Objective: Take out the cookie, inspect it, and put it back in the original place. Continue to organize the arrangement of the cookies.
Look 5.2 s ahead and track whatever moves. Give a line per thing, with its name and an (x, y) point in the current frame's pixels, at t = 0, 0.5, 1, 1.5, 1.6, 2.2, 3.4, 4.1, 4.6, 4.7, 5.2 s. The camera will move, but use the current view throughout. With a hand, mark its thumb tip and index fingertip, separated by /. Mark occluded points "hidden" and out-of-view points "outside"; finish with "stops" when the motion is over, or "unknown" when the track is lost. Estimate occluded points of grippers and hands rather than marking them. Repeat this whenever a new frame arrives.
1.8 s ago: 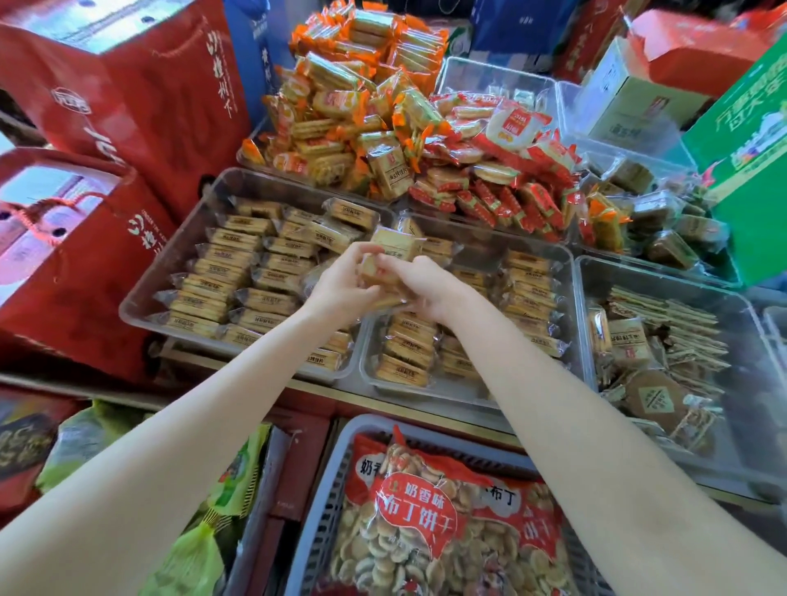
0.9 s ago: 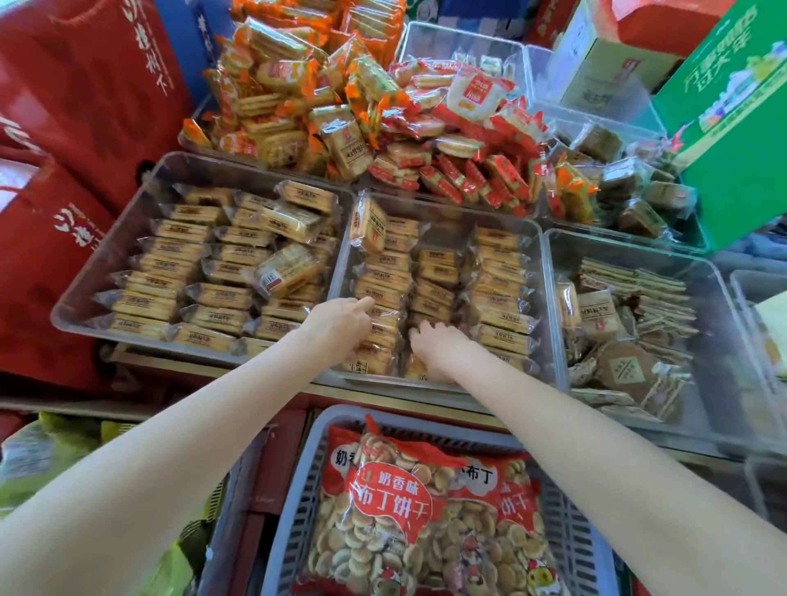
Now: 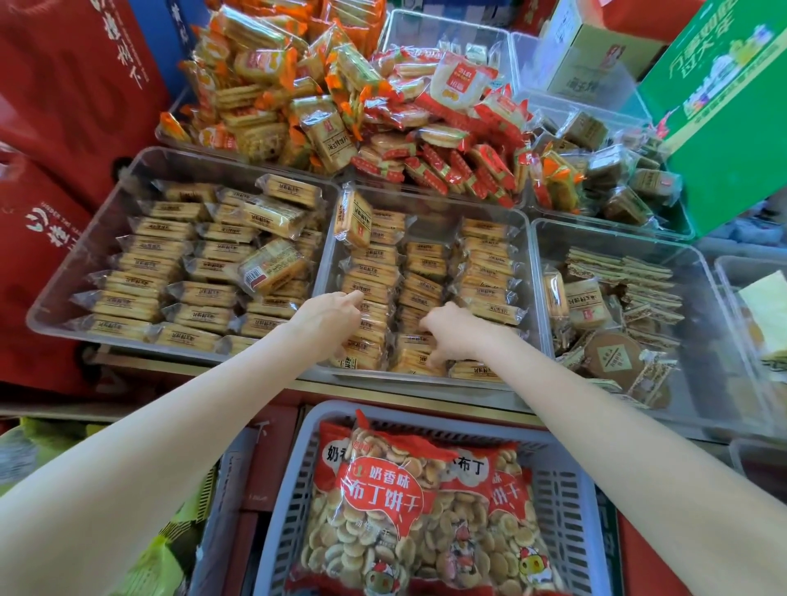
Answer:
bunch of tan wrapped cookies: (269, 267) (269, 267) (269, 267) (278, 254) (283, 258) (268, 227) (273, 218) (251, 228) (356, 230) (367, 238) (391, 251)
pair of tan wrapped cookies: (353, 217) (353, 217) (353, 217) (341, 204) (345, 201) (273, 170) (315, 156) (280, 170) (435, 226) (441, 248) (427, 242)
left hand: (353, 349)/(350, 327) (354, 351)/(350, 329) (355, 351)/(350, 331) (282, 262)/(273, 227) (285, 278)/(273, 228) (231, 253)/(252, 222) (250, 225)/(266, 180) (250, 240)/(250, 190) (343, 246)/(354, 189) (356, 255)/(370, 197) (377, 266)/(400, 214)
right hand: (420, 361)/(422, 333) (396, 365)/(396, 326) (442, 332)/(424, 338) (324, 207)/(361, 197) (320, 219)/(365, 194) (293, 184)/(278, 162) (350, 158)/(318, 148) (301, 194)/(286, 144) (438, 251)/(451, 205) (442, 273)/(444, 229) (429, 258)/(428, 208)

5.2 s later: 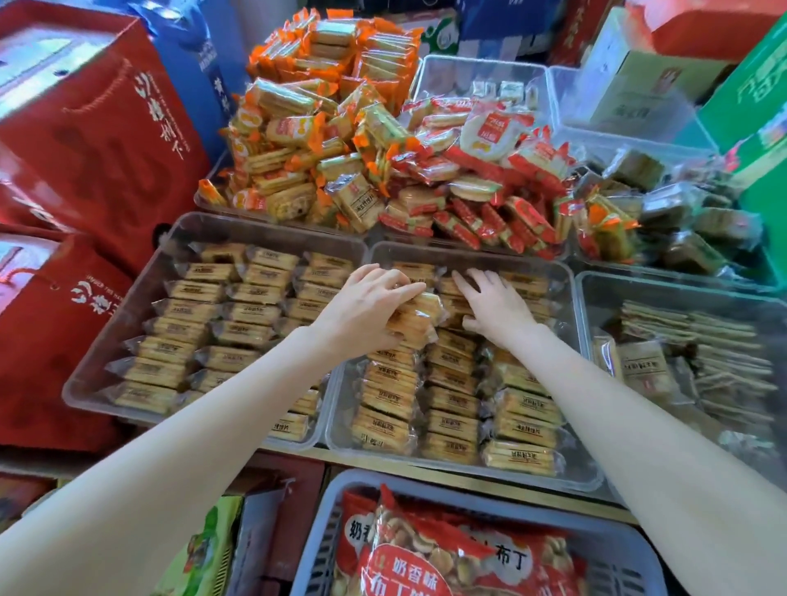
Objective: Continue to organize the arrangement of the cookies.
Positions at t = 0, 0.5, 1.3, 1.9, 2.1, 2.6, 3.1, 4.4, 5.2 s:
bunch of tan wrapped cookies: (416, 318) (480, 338) (483, 341) (471, 346) hidden hidden hidden hidden hidden
tan cookie packets in clear wrap: hidden hidden (629, 366) (628, 296) (488, 348) (452, 387) stops
left hand: (401, 334)/(425, 277) (474, 350)/(482, 309) (485, 353)/(493, 304) (463, 350)/(476, 317) (441, 333)/(443, 306) (413, 345)/(424, 309) (387, 356)/(403, 321) (361, 355)/(371, 336) (485, 453)/(491, 433)
right hand: (461, 315)/(458, 262) (594, 320)/(584, 307) (634, 354)/(638, 356) (608, 309)/(656, 271) (484, 372)/(496, 316) (458, 380)/(445, 332) (459, 389)/(450, 337) (444, 321)/(416, 313) (554, 452)/(550, 445)

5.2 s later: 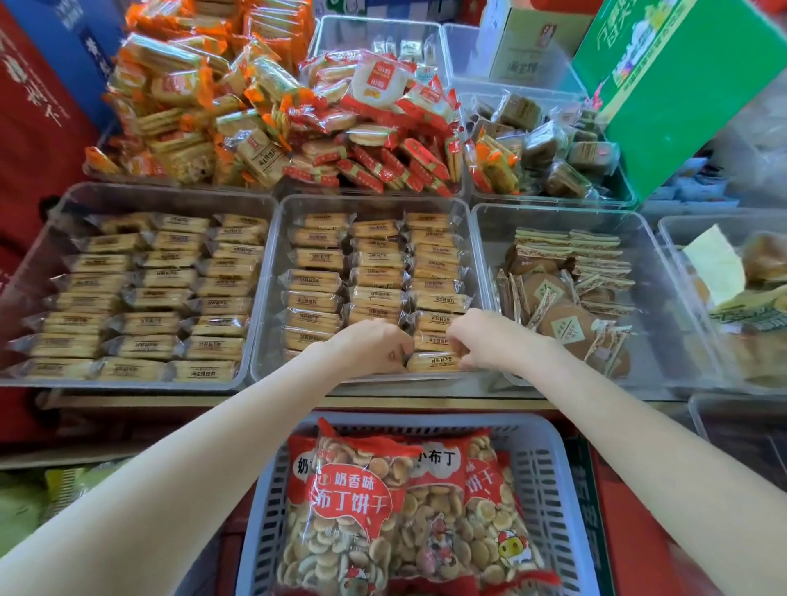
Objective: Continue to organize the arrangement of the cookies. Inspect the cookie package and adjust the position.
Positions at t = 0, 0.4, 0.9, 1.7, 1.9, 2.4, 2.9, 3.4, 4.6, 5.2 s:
tan cookie packet with red logo: (433, 361) (429, 285) (410, 255) (373, 235) (368, 238) (363, 239) (295, 283) (295, 299) stops
bundle of tan cookie packets: hidden hidden hidden hidden hidden hidden hidden (436, 323) (427, 247) (416, 232)
left hand: (401, 367)/(408, 352) (404, 293)/(405, 281) (369, 267)/(376, 267) (337, 244)/(346, 251) (328, 251)/(336, 259) (339, 267)/(337, 257) (278, 292)/(280, 275) (371, 345)/(401, 318) (383, 247)/(385, 247) (357, 219)/(359, 222)
right hand: (458, 354)/(455, 350) (458, 267)/(453, 264) (445, 252)/(444, 253) (423, 255)/(419, 249) (434, 253)/(425, 250) (426, 257)/(419, 244) (362, 302)/(358, 279) (449, 361)/(450, 314) (429, 260)/(433, 235) (411, 249)/(430, 213)

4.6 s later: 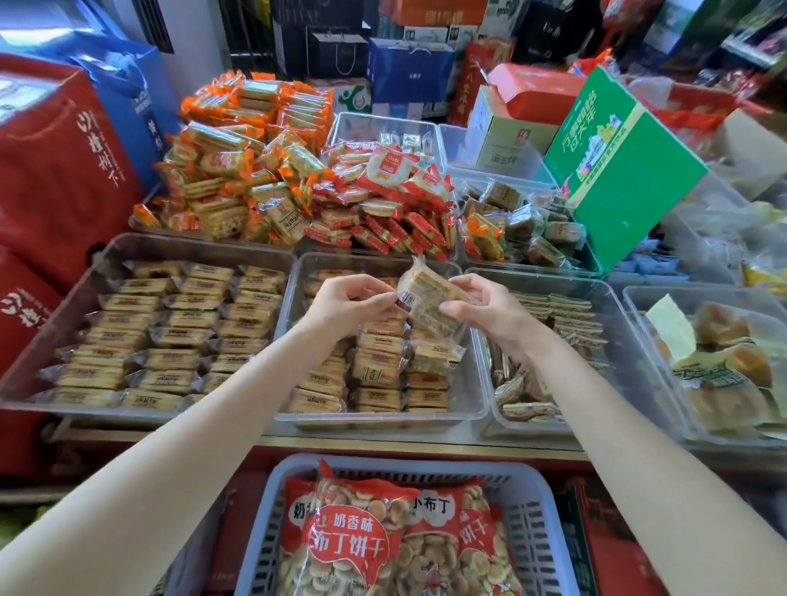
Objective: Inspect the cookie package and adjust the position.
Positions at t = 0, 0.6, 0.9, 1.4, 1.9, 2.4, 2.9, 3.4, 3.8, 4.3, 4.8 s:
bundle of tan cookie packets: (433, 299) (423, 288) (428, 293) (419, 295) (414, 282) (398, 290) (378, 268) (375, 293) (382, 301) (385, 289) (377, 289)
left hand: (396, 297)/(398, 297) (376, 274)/(377, 276) (402, 256)/(404, 253) (382, 277)/(378, 282) (405, 313)/(408, 237) (391, 312)/(390, 266) (375, 296)/(370, 242) (373, 322)/(366, 267) (382, 329)/(375, 269) (377, 324)/(380, 265) (371, 321)/(375, 266)
right hand: (436, 308)/(437, 289) (421, 299)/(435, 272) (443, 312)/(430, 273) (441, 309)/(428, 277) (415, 310)/(420, 263) (433, 277)/(432, 255) (430, 285)/(426, 276) (397, 296)/(402, 286) (413, 289)/(412, 291) (419, 281)/(419, 276) (412, 282)/(422, 278)

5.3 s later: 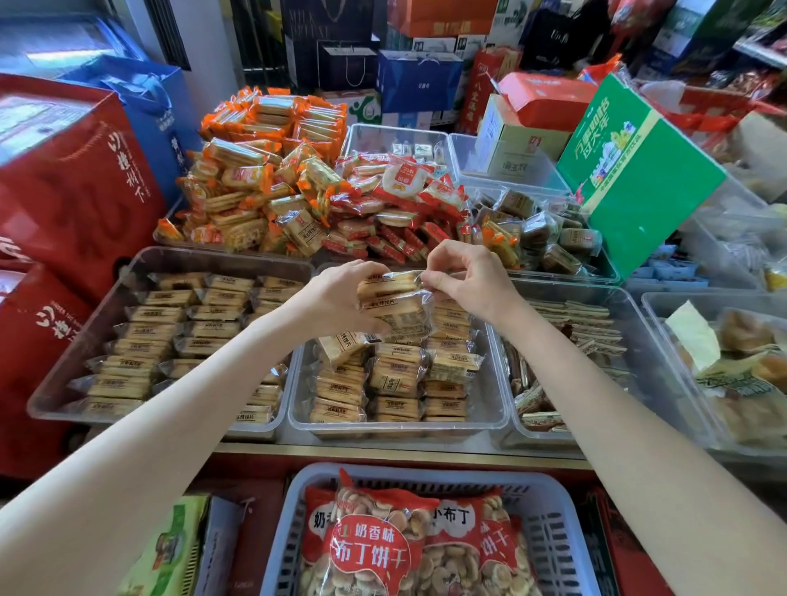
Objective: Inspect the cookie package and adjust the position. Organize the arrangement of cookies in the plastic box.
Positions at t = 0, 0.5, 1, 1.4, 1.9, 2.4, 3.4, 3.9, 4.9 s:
bundle of tan cookie packets: (395, 304) (360, 288) (352, 286) (357, 294) stops
tan wrapped cookie packet: (454, 364) (454, 364) (446, 359) (456, 313) (433, 272) (423, 274) (411, 287) (397, 261) (392, 277)
left hand: (387, 328)/(388, 264) (359, 284)/(334, 283) (368, 320)/(377, 294) (441, 311)/(443, 299) (397, 271)/(399, 274) (379, 275)/(377, 279) (380, 293)/(379, 276) (328, 306)/(326, 301) (398, 355)/(406, 330)
right hand: (418, 277)/(426, 277) (461, 329)/(456, 331) (470, 362)/(455, 344) (459, 326)/(454, 301) (467, 276)/(478, 264) (461, 270)/(468, 263) (447, 295)/(444, 286) (406, 275)/(407, 264) (462, 358)/(450, 332)

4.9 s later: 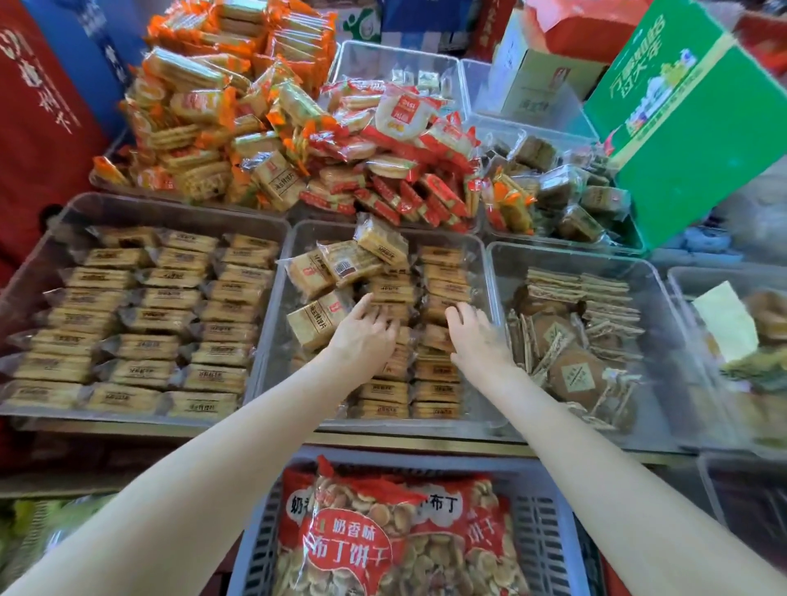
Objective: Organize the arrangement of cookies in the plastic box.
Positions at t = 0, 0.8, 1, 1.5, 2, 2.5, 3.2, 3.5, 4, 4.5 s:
tan wrapped cookie packet: (439, 338) (446, 252) (440, 236) (429, 222) (415, 221) (317, 236) (321, 233) (321, 233) (321, 233) hidden
two tan cookie packets: hidden hidden hidden hidden hidden hidden (439, 301) (452, 293) (471, 275) (467, 272)
left hand: (386, 336)/(397, 306) (407, 248)/(409, 250) (397, 241)/(398, 252) (377, 211)/(373, 210) (356, 217)/(360, 220) (278, 244)/(275, 231) (387, 327)/(392, 297) (391, 313)/(393, 304) (429, 255)/(427, 254) (431, 252)/(430, 234)
right hand: (459, 339)/(448, 308) (483, 273)/(471, 259) (483, 251)/(478, 249) (479, 218)/(481, 213) (463, 227)/(453, 222) (366, 257)/(365, 229) (456, 322)/(453, 284) (452, 317)/(458, 274) (475, 310)/(469, 259) (473, 306)/(460, 244)

